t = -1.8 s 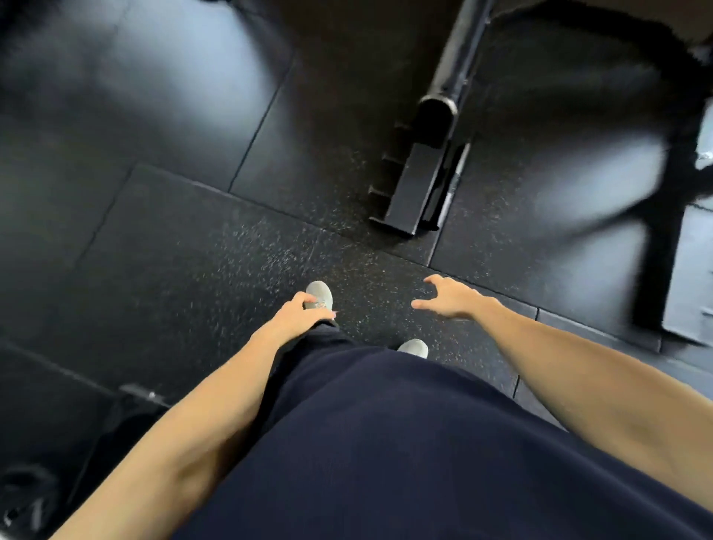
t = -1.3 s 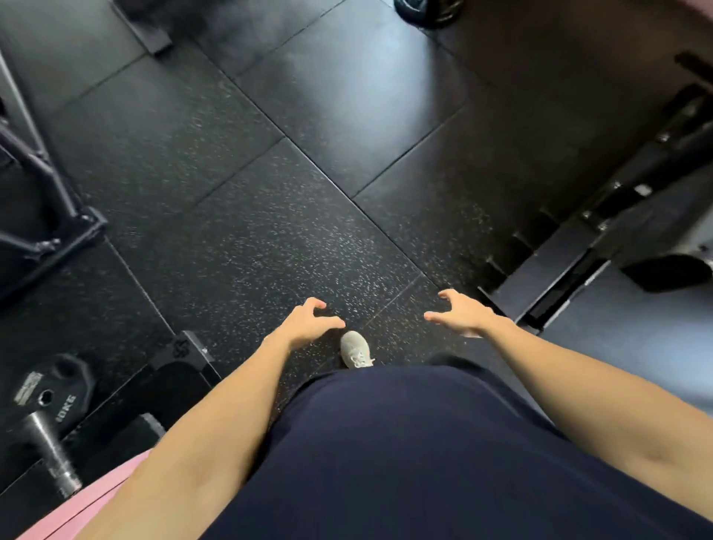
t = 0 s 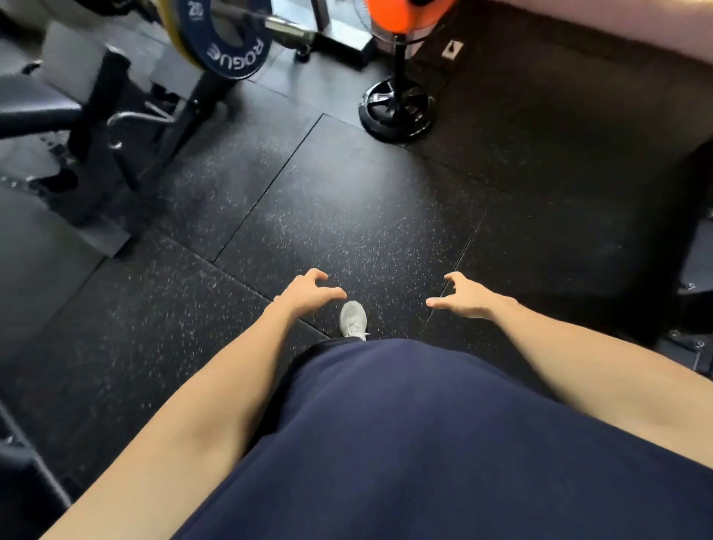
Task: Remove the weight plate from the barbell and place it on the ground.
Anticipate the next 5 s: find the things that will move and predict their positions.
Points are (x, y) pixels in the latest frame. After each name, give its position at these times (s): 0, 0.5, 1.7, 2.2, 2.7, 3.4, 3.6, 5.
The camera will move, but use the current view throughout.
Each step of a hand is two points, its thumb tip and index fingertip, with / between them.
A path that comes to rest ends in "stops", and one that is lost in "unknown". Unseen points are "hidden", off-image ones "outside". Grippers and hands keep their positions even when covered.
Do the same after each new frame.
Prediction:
left hand: (349, 293)/(329, 279) (380, 138)/(370, 130) (623, 84)/(639, 101) outside outside unknown
right hand: (426, 300)/(446, 275) (430, 171)/(462, 169) (592, 141)/(601, 192) outside outside unknown

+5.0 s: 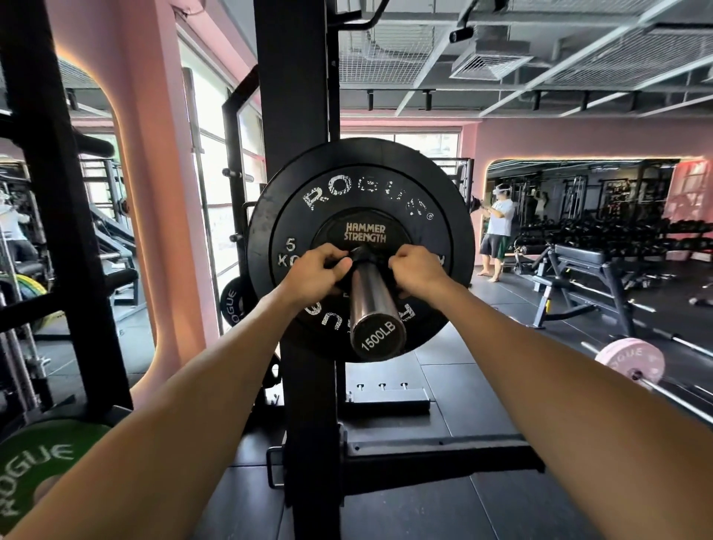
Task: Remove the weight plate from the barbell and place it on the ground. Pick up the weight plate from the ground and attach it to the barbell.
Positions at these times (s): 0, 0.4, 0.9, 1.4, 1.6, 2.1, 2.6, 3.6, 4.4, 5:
black barbell collar clamp: (369, 264) (378, 299) (430, 368) (679, 365) (687, 370) (584, 374) (524, 409) (510, 435) stops
left hand: (349, 262)/(350, 260) (351, 283)/(343, 285) (404, 353)/(382, 335) (657, 344)/(642, 333) (669, 344)/(647, 332) (572, 361)/(559, 357) (512, 404)/(513, 402) (509, 417)/(499, 407) (564, 488)/(528, 440) (397, 445)/(365, 393)
right hand: (393, 260)/(387, 268) (405, 294)/(414, 305) (480, 350)/(480, 368) outside outside (611, 377)/(612, 376) (537, 409)/(539, 413) (533, 421)/(539, 417) (606, 517)/(601, 455) (499, 452)/(496, 377)

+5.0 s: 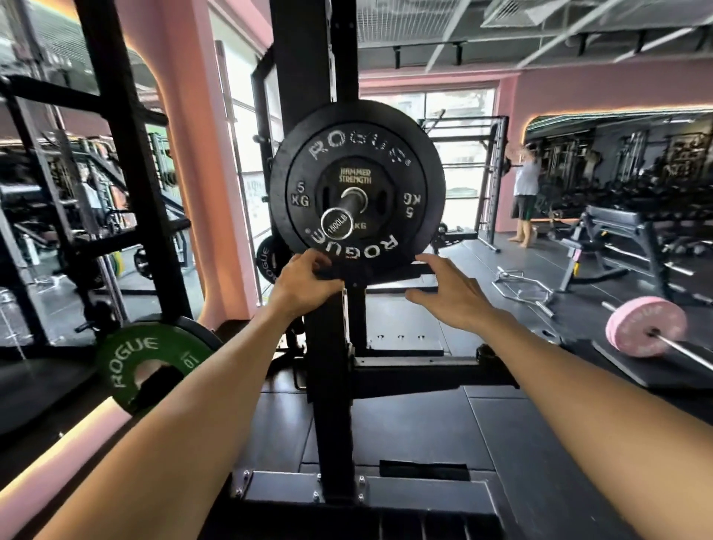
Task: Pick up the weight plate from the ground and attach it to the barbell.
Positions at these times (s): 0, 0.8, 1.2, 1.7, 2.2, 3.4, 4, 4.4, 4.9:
small black 2.5 kg Hammer Strength plate: (354, 199) (355, 199) (354, 200) (347, 211) (316, 215) outside outside outside (7, 85)
left hand: (345, 282)/(334, 263) (327, 200)/(313, 187) (324, 197)/(316, 182) (307, 204)/(301, 190) (257, 200)/(259, 188) outside outside outside outside
right hand: (407, 290)/(416, 254) (383, 202)/(397, 190) (381, 200)/(391, 186) (383, 205)/(393, 199) (364, 194)/(378, 190) outside outside outside (31, 73)/(39, 78)

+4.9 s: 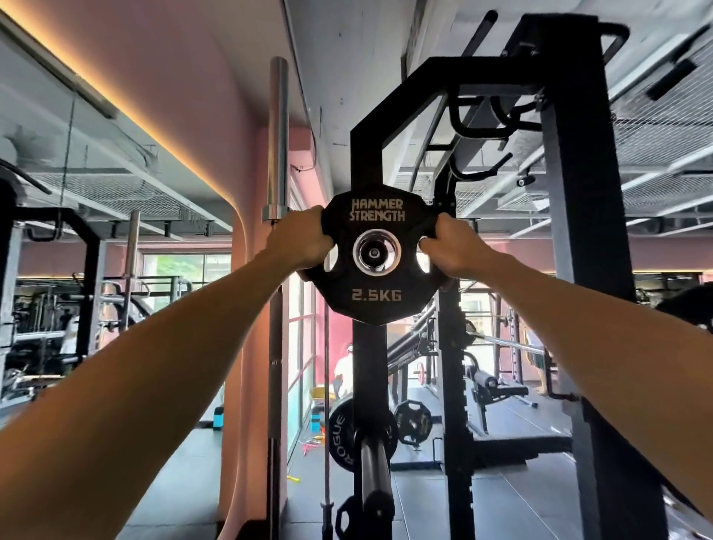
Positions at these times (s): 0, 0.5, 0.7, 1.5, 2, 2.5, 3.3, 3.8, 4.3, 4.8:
small black 2.5 kg Hammer Strength plate: (377, 253) (372, 263) (370, 268) stops
large black 5 kg Rogue plate: (691, 312) (691, 312) (691, 312) (691, 312) (691, 312) (691, 312) (691, 312) (691, 312) (691, 312) (707, 395)
left hand: (328, 238)/(324, 227) (332, 247)/(327, 235) (336, 253)/(332, 243) (338, 270)/(327, 253) (353, 355)/(336, 326) (414, 381)/(374, 332) outside outside outside outside/(660, 314)
right hand: (425, 241)/(434, 247) (409, 254)/(415, 251) (404, 259)/(413, 258) (406, 289)/(407, 276) (412, 356)/(426, 333) (463, 371)/(468, 323) outside outside outside outside

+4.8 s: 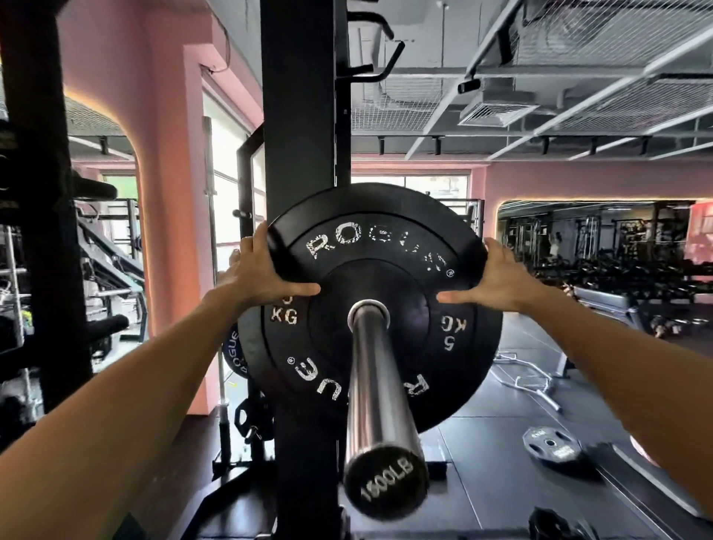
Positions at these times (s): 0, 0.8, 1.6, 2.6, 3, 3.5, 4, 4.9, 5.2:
large black 5 kg Rogue plate: (369, 312) (369, 326) (354, 427) outside outside outside outside (0, 377) (41, 357)
left hand: (323, 292)/(266, 220) (302, 297)/(241, 246) unknown
right hand: (436, 301)/(479, 239) (454, 311)/(509, 268) unknown

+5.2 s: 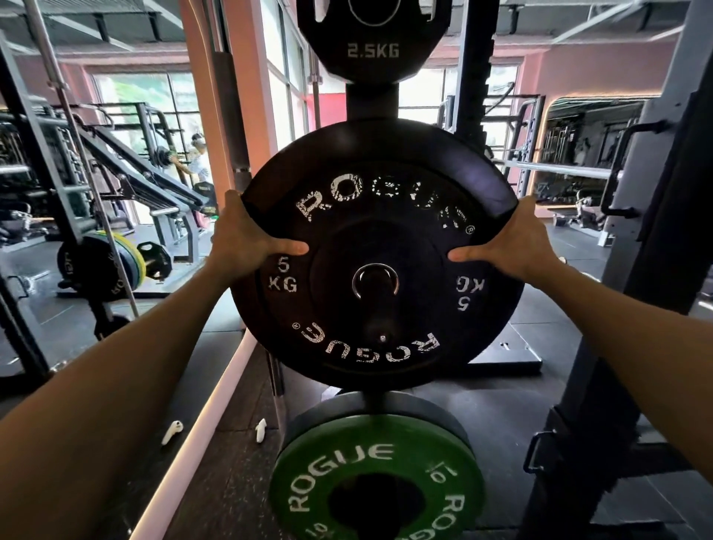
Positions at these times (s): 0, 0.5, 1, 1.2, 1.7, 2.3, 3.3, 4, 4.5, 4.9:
left hand: (313, 244)/(257, 194) (318, 234)/(271, 193) (320, 235)/(272, 192) (324, 243)/(291, 202) (431, 305)/(367, 234) unknown
right hand: (449, 254)/(508, 208) (441, 246)/(490, 208) (456, 252)/(492, 196) (475, 263)/(491, 201) (625, 308)/(592, 212) unknown

